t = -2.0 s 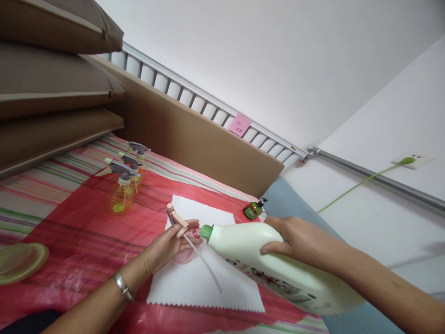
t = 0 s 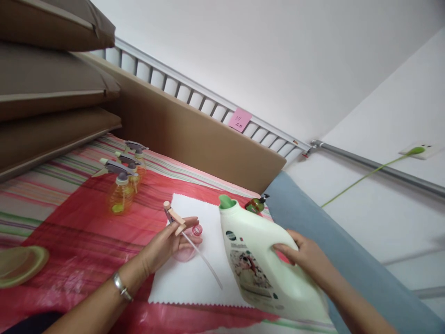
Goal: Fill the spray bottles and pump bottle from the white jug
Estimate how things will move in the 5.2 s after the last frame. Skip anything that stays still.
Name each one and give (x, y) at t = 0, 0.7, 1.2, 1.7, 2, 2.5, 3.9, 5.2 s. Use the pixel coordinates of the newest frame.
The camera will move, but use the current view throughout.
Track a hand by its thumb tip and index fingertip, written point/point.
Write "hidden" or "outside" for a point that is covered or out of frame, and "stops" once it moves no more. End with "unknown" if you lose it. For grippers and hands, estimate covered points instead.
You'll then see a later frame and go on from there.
white jug with green spout: (268, 262) (218, 185) (213, 182) stops
pink and grey spray head with tube: (174, 218) (159, 208) (156, 202) (175, 226) (196, 237) (265, 206) (220, 217) (208, 227)
left hand: (180, 219)/(197, 220) (165, 207)/(184, 203) (163, 199)/(182, 197) (187, 220)/(199, 209) (197, 241)/(204, 221) (194, 237)/(191, 215) (192, 253)/(192, 224) (197, 242)/(200, 222)
right hand: (273, 241)/(275, 243) (225, 183)/(227, 188) (220, 187)/(225, 186) (181, 250)/(181, 226) (187, 252)/(187, 233) (243, 211)/(241, 208) (208, 222)/(212, 209) (198, 231)/(201, 217)

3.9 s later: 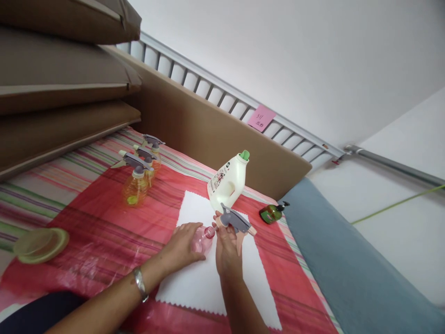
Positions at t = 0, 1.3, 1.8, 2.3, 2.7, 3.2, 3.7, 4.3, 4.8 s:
pink spray bottle body: (202, 241) (202, 242) (202, 239) (201, 238) (201, 239) (202, 239) (203, 241) (196, 250) (198, 250)
pink and grey spray head with tube: (236, 223) (221, 231) (220, 231) (219, 230) (219, 232) (214, 226) stops
left hand: (202, 257)/(204, 225) (209, 246)/(213, 225) (209, 237)/(212, 223) (211, 235)/(213, 228) (212, 237)/(212, 230) (214, 241)/(208, 229) (216, 242)/(212, 228) (212, 242)/(215, 233) (212, 246)/(215, 222)
right hand: (222, 226)/(228, 213) (210, 234)/(214, 220) (211, 237)/(214, 223) (212, 252)/(211, 238) (240, 245)/(236, 234) (214, 226)/(212, 226) stops

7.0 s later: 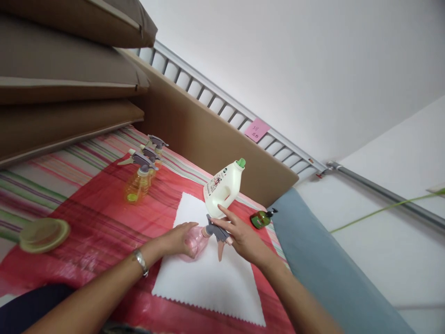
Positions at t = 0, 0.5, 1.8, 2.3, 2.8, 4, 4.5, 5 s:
pink spray bottle body: (194, 243) (197, 242) (270, 238) stops
pink and grey spray head with tube: (218, 232) (215, 225) (283, 231) hidden hidden (284, 227) stops
yellow spray bottle body: (137, 188) (137, 188) (137, 188) (137, 188) (137, 188) (192, 233) (199, 235) (200, 233)
pale green and grey spray head with tube: (140, 161) (140, 161) (140, 161) (140, 161) (140, 161) (214, 211) (210, 215) (209, 215)
left hand: (194, 256)/(199, 224) (194, 249)/(198, 224) (178, 233)/(182, 218) (192, 241)/(190, 219) (192, 243)/(192, 219) (197, 220)/(195, 228) (207, 231)/(210, 220) (211, 232)/(208, 220)
right hand: (226, 232)/(213, 221) (217, 226)/(217, 226) (287, 227)/(287, 226) unknown

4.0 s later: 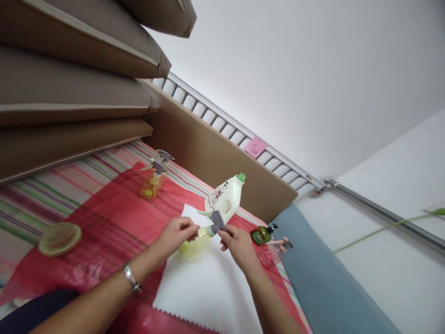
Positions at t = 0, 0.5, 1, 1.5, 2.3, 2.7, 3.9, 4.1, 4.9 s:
white jug with green spout: (225, 199) (225, 199) (225, 199) (225, 199) (225, 199) (225, 199) (225, 199) (230, 206) (275, 270)
pale green and grey spray head with tube: (216, 222) (212, 227) (211, 227) (210, 226) (211, 230) (278, 218) (170, 222) stops
left hand: (201, 229)/(199, 238) (209, 242)/(212, 231) (213, 243)/(210, 231) (213, 244)/(210, 239) (207, 258)/(209, 237) (203, 262)/(204, 234) (206, 250)/(204, 223) (208, 263)/(206, 232) (202, 260)/(204, 232)
right hand: (219, 230)/(219, 237) (212, 231)/(213, 234) (211, 229)/(214, 238) (210, 229)/(214, 237) (213, 232)/(214, 238) (276, 221)/(271, 222) (234, 214)/(236, 213) unknown

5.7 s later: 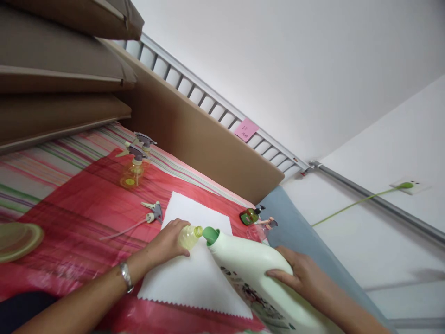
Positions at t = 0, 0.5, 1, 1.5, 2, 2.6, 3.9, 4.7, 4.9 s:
white jug with green spout: (268, 283) (275, 278) (276, 272) (276, 267) (278, 267) stops
right hand: (268, 266)/(266, 260) (270, 264)/(277, 261) (271, 261)/(276, 253) (272, 259)/(277, 251) (272, 256)/(280, 251) stops

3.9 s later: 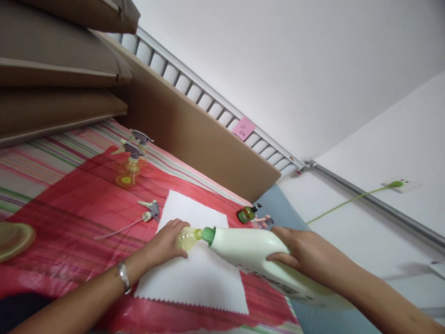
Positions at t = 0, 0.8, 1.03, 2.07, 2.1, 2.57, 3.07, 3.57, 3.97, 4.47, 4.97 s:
white jug with green spout: (277, 262) (276, 261) (277, 261) (277, 262) (276, 262) (259, 276) (228, 222) (212, 194) stops
yellow spray bottle body: (187, 238) (187, 239) (188, 239) (187, 239) (187, 239) (182, 234) (184, 241) (186, 241) (185, 247) (185, 244) (184, 242)
pale green and grey spray head with tube: (151, 211) (151, 211) (151, 211) (151, 211) (151, 211) (151, 211) (151, 211) (151, 211) (151, 211) (147, 213) (196, 212)
left hand: (186, 257)/(192, 228) (186, 257)/(192, 228) (186, 257)/(192, 228) (186, 257)/(191, 228) (186, 257)/(191, 228) (183, 247)/(185, 221) (185, 255)/(190, 228) (187, 262)/(189, 228) (183, 268)/(188, 236) (182, 266)/(188, 229) (182, 261)/(188, 230)
right hand: (268, 253)/(276, 247) (269, 253)/(278, 247) (268, 252)/(276, 246) (268, 254)/(276, 247) (268, 254)/(276, 248) (264, 250)/(265, 248) unknown

